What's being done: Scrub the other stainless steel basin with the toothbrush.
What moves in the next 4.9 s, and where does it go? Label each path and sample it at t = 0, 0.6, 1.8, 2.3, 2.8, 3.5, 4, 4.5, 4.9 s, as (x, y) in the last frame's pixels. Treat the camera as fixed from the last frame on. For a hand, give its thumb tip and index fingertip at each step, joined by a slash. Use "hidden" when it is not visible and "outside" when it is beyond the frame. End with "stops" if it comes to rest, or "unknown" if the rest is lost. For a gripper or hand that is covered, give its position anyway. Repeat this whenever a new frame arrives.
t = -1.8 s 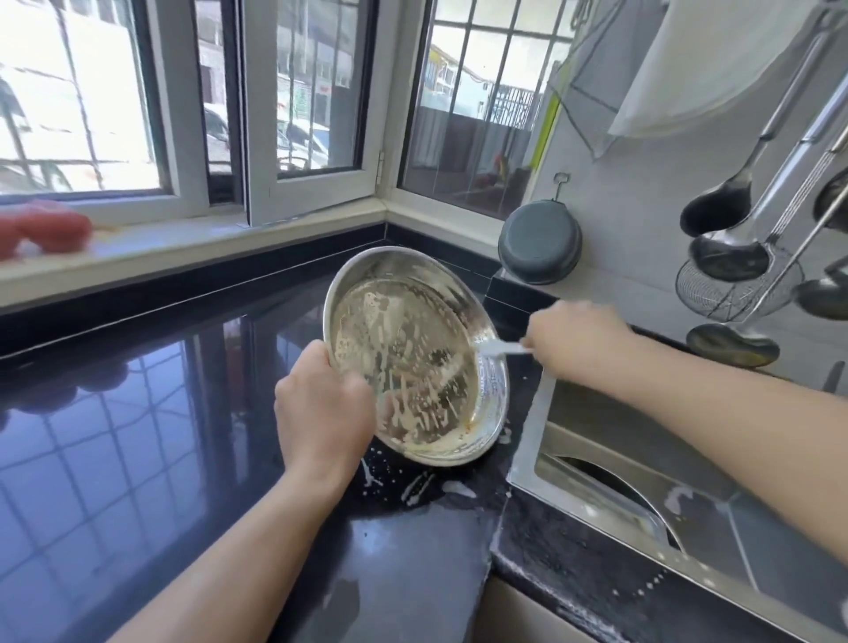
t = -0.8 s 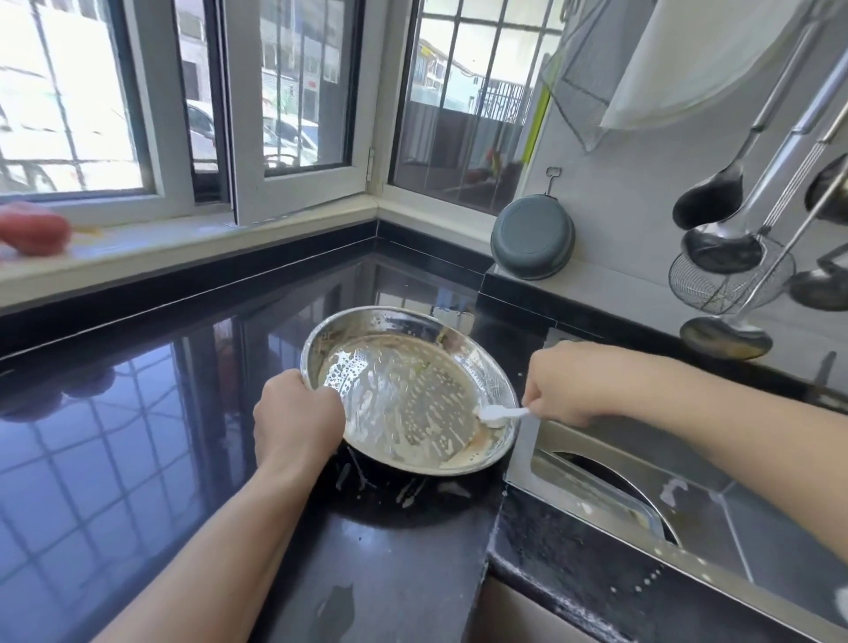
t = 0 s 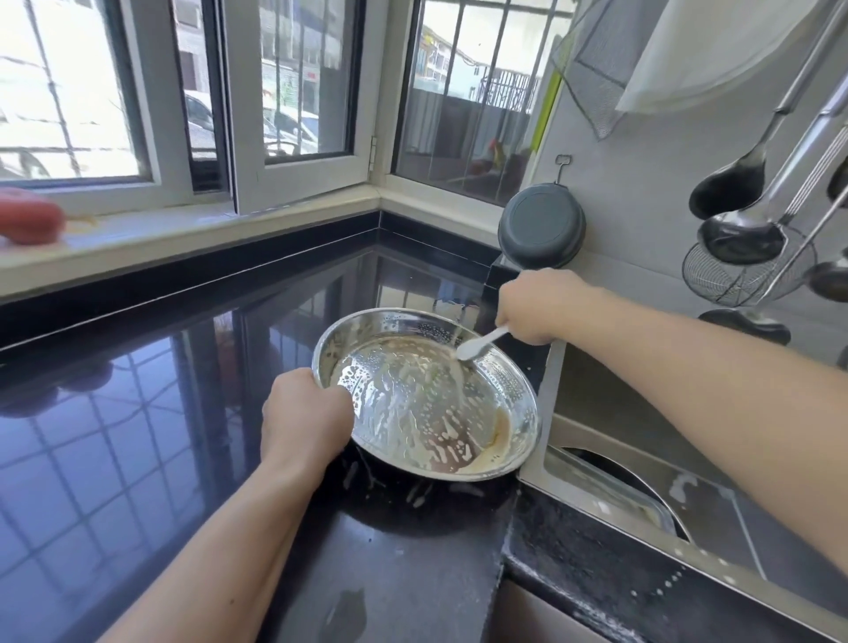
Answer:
white toothbrush: (485, 341) (506, 327) (511, 360) (534, 339) (563, 408) (547, 390) (512, 465) (382, 375) (411, 358)
right hand: (517, 310)/(514, 319) (536, 309)/(520, 323) (543, 339)/(552, 340) (567, 332)/(595, 357) (596, 410)/(626, 450) (586, 376)/(594, 381) (544, 450)/(552, 448) (424, 390)/(417, 403) (440, 375)/(431, 373)

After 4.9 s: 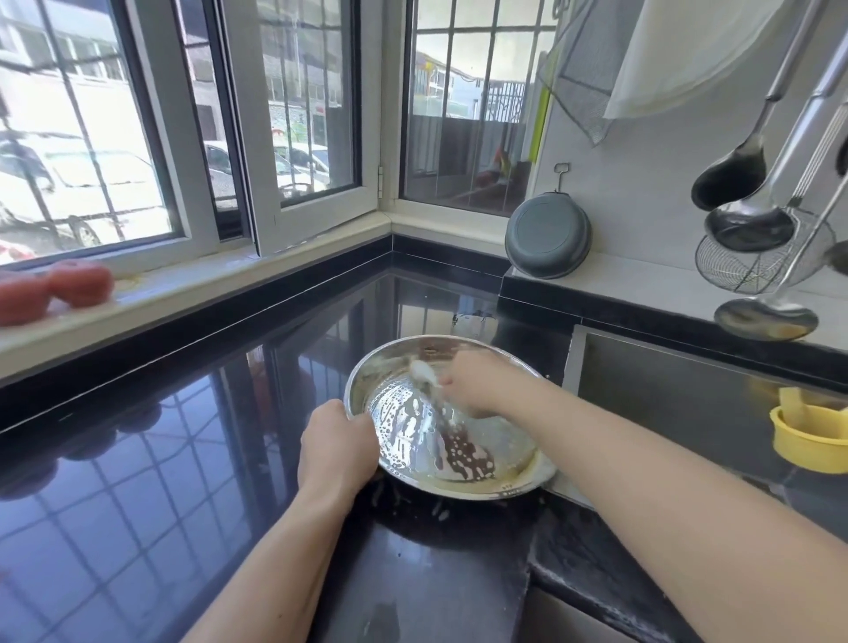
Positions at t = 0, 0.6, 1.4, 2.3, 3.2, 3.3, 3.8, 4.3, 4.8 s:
round stainless steel basin: (447, 422) (456, 417) (449, 417) (481, 411) (606, 322) (647, 362) (723, 446) (751, 436) (750, 429)
white toothbrush: (428, 377) (539, 413) (443, 444) (690, 433) (831, 361) outside (770, 398) (764, 390) (766, 383)
left hand: (349, 427)/(345, 433) (348, 425)/(346, 433) (351, 431)/(351, 437) (471, 476)/(463, 494) (548, 296)/(563, 294) (587, 333)/(610, 330) (666, 406)/(692, 411) (739, 426)/(763, 405) (748, 441)/(756, 394)
right hand: (457, 390)/(449, 389) (583, 407)/(578, 417) (488, 444)/(463, 447) (731, 453)/(693, 438) outside/(832, 372) outside (788, 422)/(769, 375) (807, 421)/(772, 369) (792, 417)/(770, 369)

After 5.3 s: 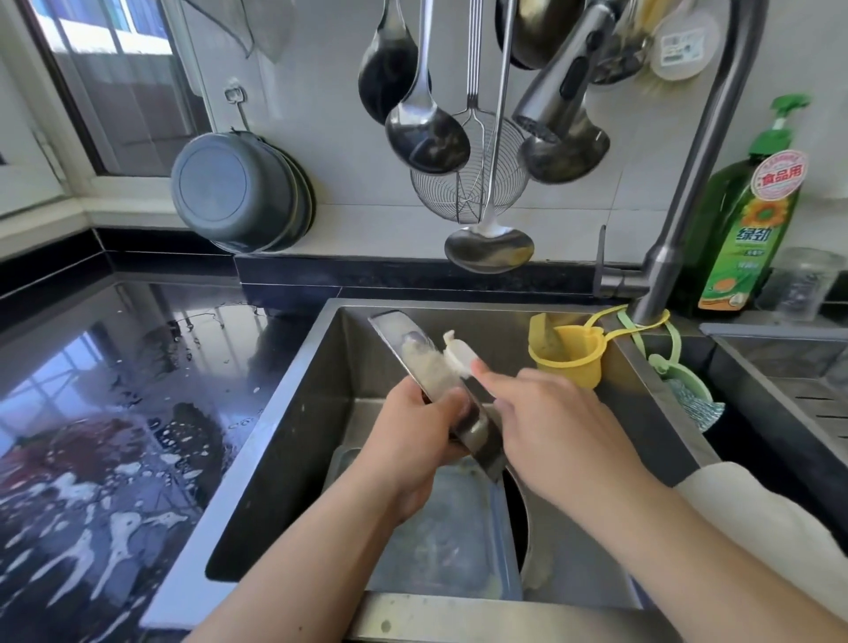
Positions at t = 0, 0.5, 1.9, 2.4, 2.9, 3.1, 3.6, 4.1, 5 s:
round stainless steel basin: (439, 386) (418, 389) (412, 395) (417, 390) (417, 391) (408, 391) (409, 394) stops
white toothbrush: (464, 359) (493, 379) (436, 399) (452, 391) (474, 407) (446, 410) (432, 402) stops
left hand: (460, 406)/(472, 398) (408, 384)/(434, 378) (427, 385)/(448, 387) (410, 388)/(426, 381) (387, 380)/(414, 376) (429, 396)/(440, 388) (418, 399)/(426, 385) (417, 395)/(430, 384) (402, 396)/(415, 388)
right hand: (500, 388)/(468, 334) (519, 400)/(489, 357) (456, 426)/(426, 379) (472, 416)/(447, 369) (494, 424)/(461, 386) (461, 434)/(434, 393) (451, 428)/(422, 384) (449, 426)/(425, 378) (456, 435)/(430, 380)

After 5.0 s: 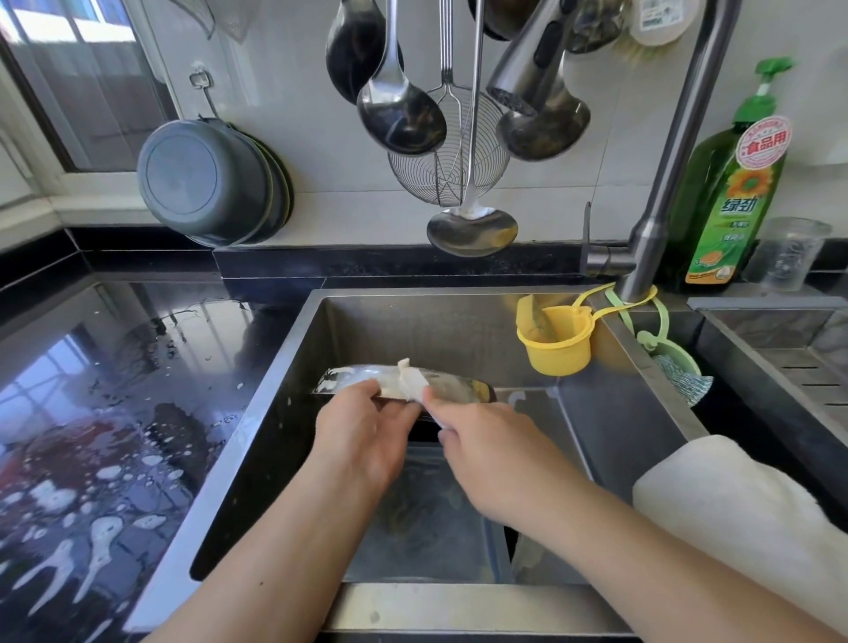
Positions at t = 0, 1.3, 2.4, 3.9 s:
white toothbrush: (419, 388) (459, 422) (464, 383) (453, 407)
left hand: (389, 385)/(403, 376) (370, 381)/(392, 374) (364, 370)/(383, 363) (391, 384)/(412, 378)
right hand: (444, 422)/(415, 368) (487, 423)/(441, 400) (485, 413)/(462, 398) (476, 410)/(505, 446)

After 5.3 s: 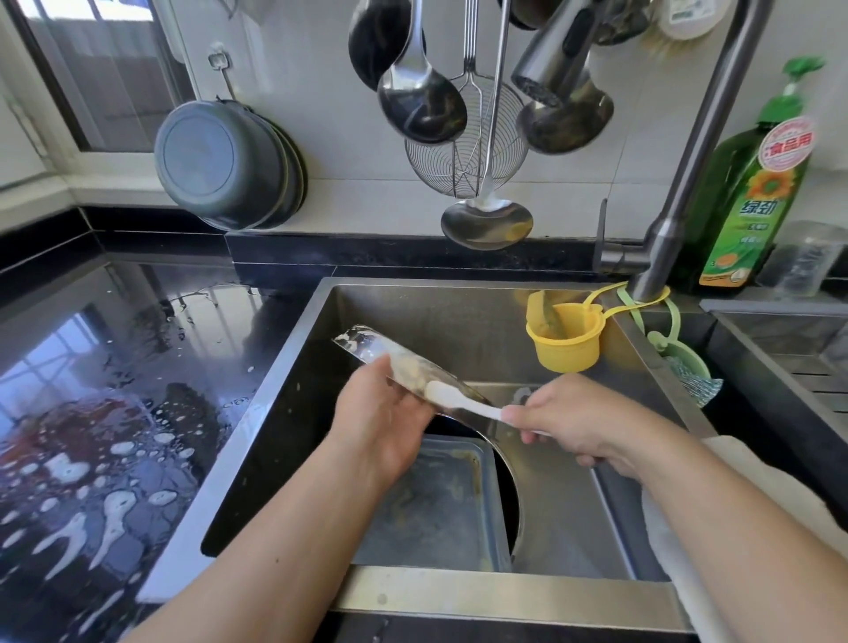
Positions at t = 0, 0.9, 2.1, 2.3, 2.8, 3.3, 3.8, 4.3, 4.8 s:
round stainless steel basin: (413, 373) (411, 378) (414, 379) (413, 376) (412, 373) (407, 378) (428, 389) (431, 386) (421, 385)
white toothbrush: (473, 406) (462, 404) (466, 401) (488, 399) (498, 393) (498, 413) (475, 390) (459, 392) (459, 398)
left hand: (397, 361)/(420, 358) (387, 366)/(398, 362) (391, 370)/(404, 366) (402, 365)/(411, 361) (375, 355)/(398, 350) (377, 361)/(404, 358) (428, 410)/(441, 379) (416, 396)/(426, 378) (385, 372)/(394, 365)
right hand: (500, 407)/(526, 444) (487, 408)/(516, 443) (492, 408)/(520, 443) (506, 403)/(536, 437) (518, 400)/(549, 432) (521, 410)/(557, 445) (500, 387)/(529, 426) (486, 397)/(518, 440) (489, 402)/(521, 442)

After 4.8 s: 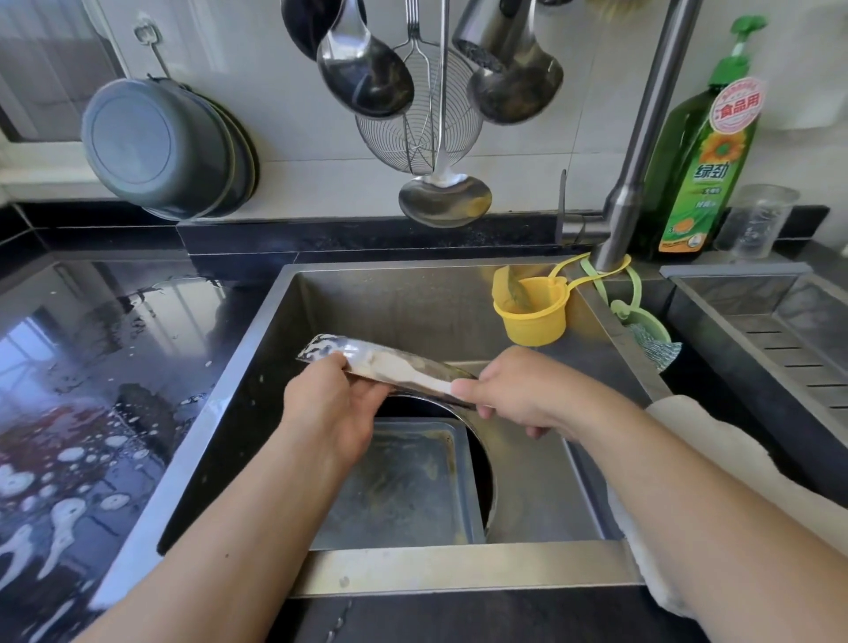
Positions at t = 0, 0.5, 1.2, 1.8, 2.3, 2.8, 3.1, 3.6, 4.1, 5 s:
round stainless steel basin: (387, 369) (379, 371) (376, 363) (382, 364) (382, 364) (386, 364) (390, 370) (384, 361) (411, 368) (416, 369)
white toothbrush: (424, 379) (443, 381) (441, 373) (424, 383) (428, 379) (443, 362) (425, 358) (444, 370) (443, 359) (444, 361)
left hand: (349, 358)/(359, 351) (336, 359)/(349, 353) (353, 355)/(362, 348) (374, 357)/(386, 352) (351, 351)/(367, 344) (341, 342)/(356, 341) (372, 357)/(391, 351) (366, 349)/(386, 346) (391, 351)/(406, 346) (366, 355)/(404, 353)
right hand: (454, 380)/(486, 418) (469, 380)/(501, 418) (466, 376)/(498, 413) (456, 382)/(487, 420) (458, 379)/(491, 417) (468, 366)/(502, 403) (453, 364)/(487, 403) (470, 372)/(504, 409) (471, 364)/(506, 402) (476, 360)/(510, 400)

